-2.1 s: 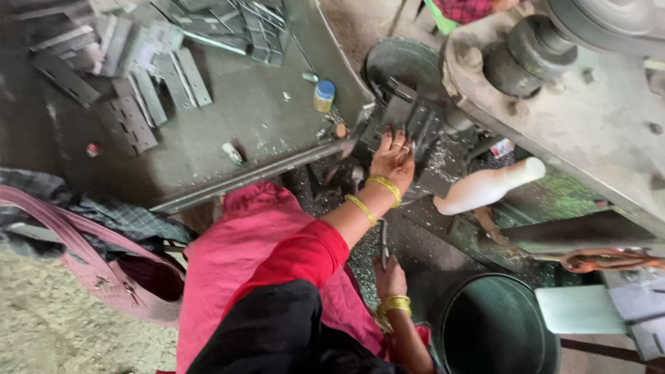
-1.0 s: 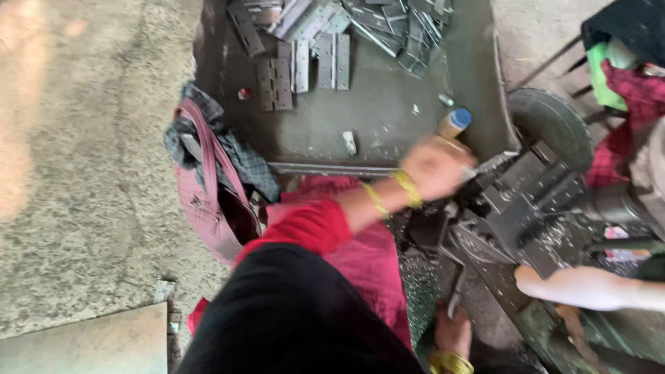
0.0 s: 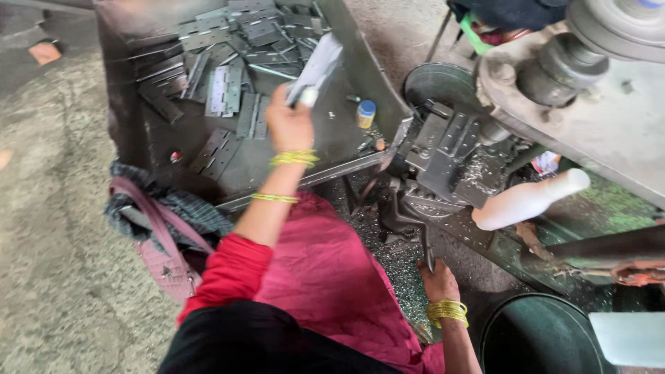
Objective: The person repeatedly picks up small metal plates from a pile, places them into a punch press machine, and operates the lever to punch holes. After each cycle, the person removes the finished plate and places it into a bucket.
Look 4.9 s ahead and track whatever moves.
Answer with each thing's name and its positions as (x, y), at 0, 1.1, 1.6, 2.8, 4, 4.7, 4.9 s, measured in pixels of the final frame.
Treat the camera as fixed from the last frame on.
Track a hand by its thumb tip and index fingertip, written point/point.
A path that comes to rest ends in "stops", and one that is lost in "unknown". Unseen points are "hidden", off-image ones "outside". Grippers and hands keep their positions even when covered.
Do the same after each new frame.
bent metal press lever: (427, 249) (433, 244) (420, 263) (419, 264) (446, 256) (445, 251) (443, 245)
dark steel hinge: (298, 91) (451, 173) (458, 170) (469, 147) hidden hidden hidden
gray steel hinge: (321, 62) (436, 177) (438, 171) (440, 140) (457, 185) (460, 175) (457, 178)
left hand: (306, 101)/(301, 86) (435, 205)/(444, 185) (437, 191)/(434, 192) (447, 164)/(449, 145) (442, 203)/(446, 182) (454, 213)/(465, 185) (440, 205)/(458, 189)
right hand: (421, 262)/(430, 265) (422, 253)/(440, 251) (410, 272)/(421, 273) (415, 276)/(426, 279) (439, 263)/(456, 254) (436, 257)/(454, 247) (436, 256)/(452, 247)

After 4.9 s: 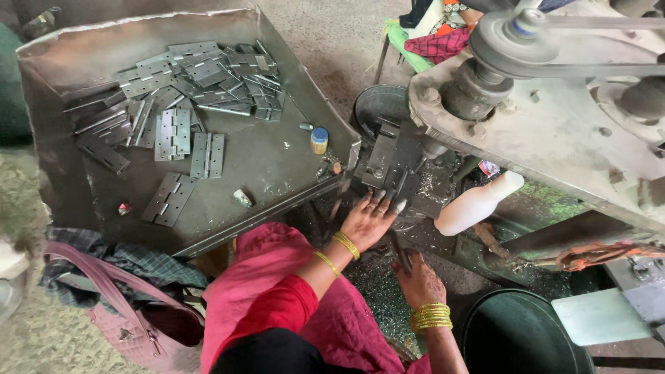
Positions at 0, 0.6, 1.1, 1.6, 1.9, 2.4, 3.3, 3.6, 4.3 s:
bent metal press lever: (400, 252) (400, 250) (395, 249) (395, 243) (398, 252) (390, 270) (392, 261) (392, 265) (396, 280)
gray steel hinge: (400, 187) (398, 187) (367, 174) (382, 186) (393, 185) (402, 183) (404, 168) (411, 161) (421, 141)
left hand: (389, 215)/(402, 197) (383, 217)/(395, 203) (361, 197)/(376, 182) (372, 212)/(389, 195) (387, 215)/(386, 191) (386, 198)/(390, 184) (387, 192)/(390, 176) (393, 184)/(393, 173) (405, 162)/(406, 141)
right hand: (395, 264)/(410, 252) (392, 264)/(405, 250) (393, 267)/(413, 255) (386, 260)/(404, 248) (388, 263)/(406, 252) (385, 283)/(394, 287) (384, 279)/(395, 284) (386, 280)/(399, 288) (392, 282)/(400, 286)

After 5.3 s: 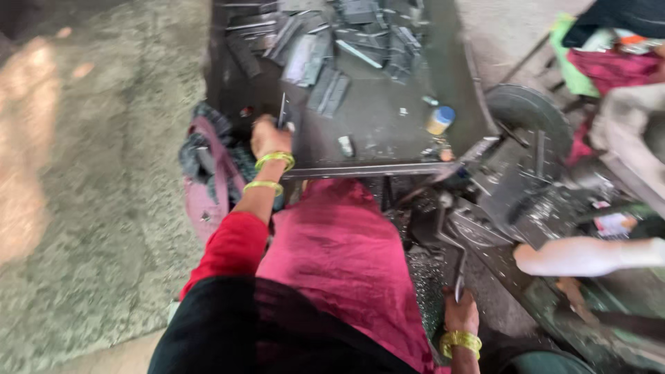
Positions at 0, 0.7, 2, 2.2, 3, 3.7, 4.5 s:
bent metal press lever: (460, 275) (468, 273) (453, 278) (454, 280) (466, 272) (466, 277) (447, 282)
gray steel hinge: (538, 158) (537, 162) (537, 126) (520, 119) hidden hidden hidden
gray hinge with wide knuckles: (285, 112) (520, 199) (539, 176) (545, 168) hidden hidden hidden
left hand: (288, 127)/(275, 122) (490, 223)/(496, 217) (496, 198)/(493, 197) (504, 184)/(508, 166) (524, 213)/(534, 205) (502, 209)/(499, 203) (496, 204)/(495, 201)
right hand: (448, 287)/(453, 293) (458, 284)/(469, 289) (444, 290)/(454, 298) (445, 293)/(451, 297) (453, 282)/(469, 285) (450, 286)/(466, 290) (435, 289)/(446, 296)

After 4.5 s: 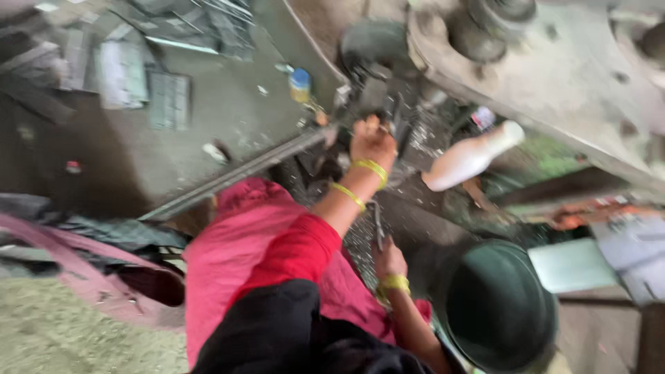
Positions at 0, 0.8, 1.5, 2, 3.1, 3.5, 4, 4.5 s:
bent metal press lever: (378, 226) (381, 224) (390, 222) (391, 219) (390, 228) (388, 218) stops
gray hinge with long barrel: (168, 101) (168, 101) (168, 101) (203, 81) (392, 130) (386, 140) (391, 135) (379, 124)
left hand: (385, 142)/(385, 139) (392, 137)/(392, 122) (329, 114)/(321, 83) (196, 96)/(185, 83) (393, 143)/(391, 131) (381, 163)/(393, 147) (386, 174)/(396, 150) (384, 150)/(388, 143)
right hand: (371, 238)/(382, 239) (376, 236)/(386, 236) (384, 235)/(395, 236) stops

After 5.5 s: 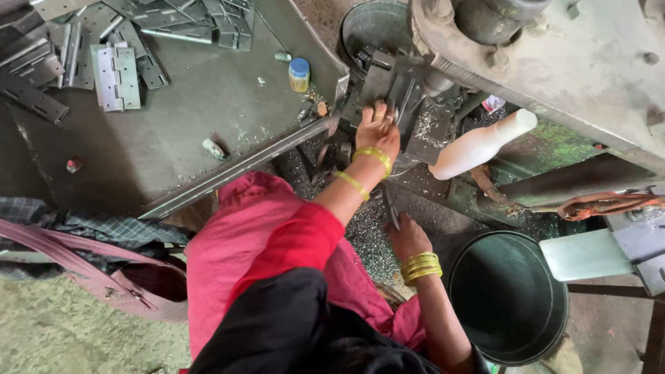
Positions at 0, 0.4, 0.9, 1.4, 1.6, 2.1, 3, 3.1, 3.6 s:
gray hinge with long barrel: (382, 106) (381, 96) (388, 71) (399, 160) (428, 122) (401, 126) (402, 111) (404, 121) (405, 101)
left hand: (385, 134)/(387, 118) (390, 134)/(389, 121) (392, 104)/(393, 78) (379, 172)/(384, 157) (420, 135)/(429, 117) (387, 146)/(384, 142) (386, 140)/(385, 132) (384, 143)/(387, 127) (389, 129)/(385, 127)
right hand: (382, 232)/(393, 231) (378, 234)/(388, 235) (382, 228)/(393, 231) (396, 213)/(410, 202) (392, 213)/(402, 205) (384, 217)/(404, 205) (383, 222)/(394, 224) stops

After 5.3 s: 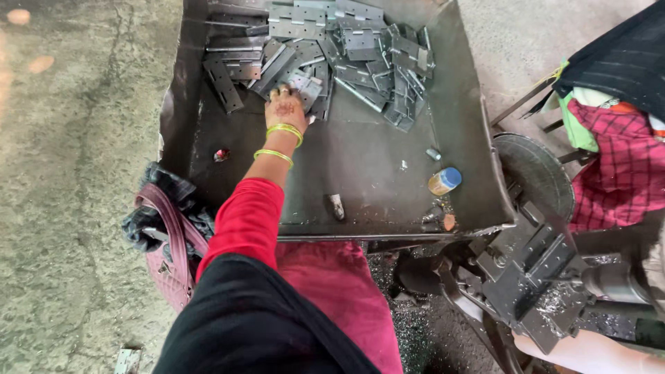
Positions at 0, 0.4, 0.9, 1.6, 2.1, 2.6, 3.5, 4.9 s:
bent metal press lever: (501, 351) (488, 339) (467, 336) (436, 330) (439, 332) (445, 326) (492, 346) (432, 336)
gray hinge with long barrel: (544, 260) (544, 260) (544, 260) (574, 238) hidden hidden hidden hidden
shiny silver hinge: (301, 89) (322, 159) (514, 298) (548, 284) (556, 275) (559, 249) hidden (546, 261)
silver hinge with long barrel: hidden (323, 163) (307, 166) stops
left hand: (309, 121)/(292, 93) (311, 153)/(311, 151) (476, 253)/(483, 238) (489, 266)/(503, 247) (487, 270)/(501, 250) (498, 248)/(507, 229) (548, 289)/(550, 276) (487, 258)/(493, 240)
right hand: (473, 355)/(482, 349) (497, 364)/(507, 358) (460, 364)/(478, 356) (425, 346)/(434, 354) (423, 343)/(436, 352) (427, 346)/(436, 355) (495, 360)/(512, 354) (423, 348)/(432, 352)

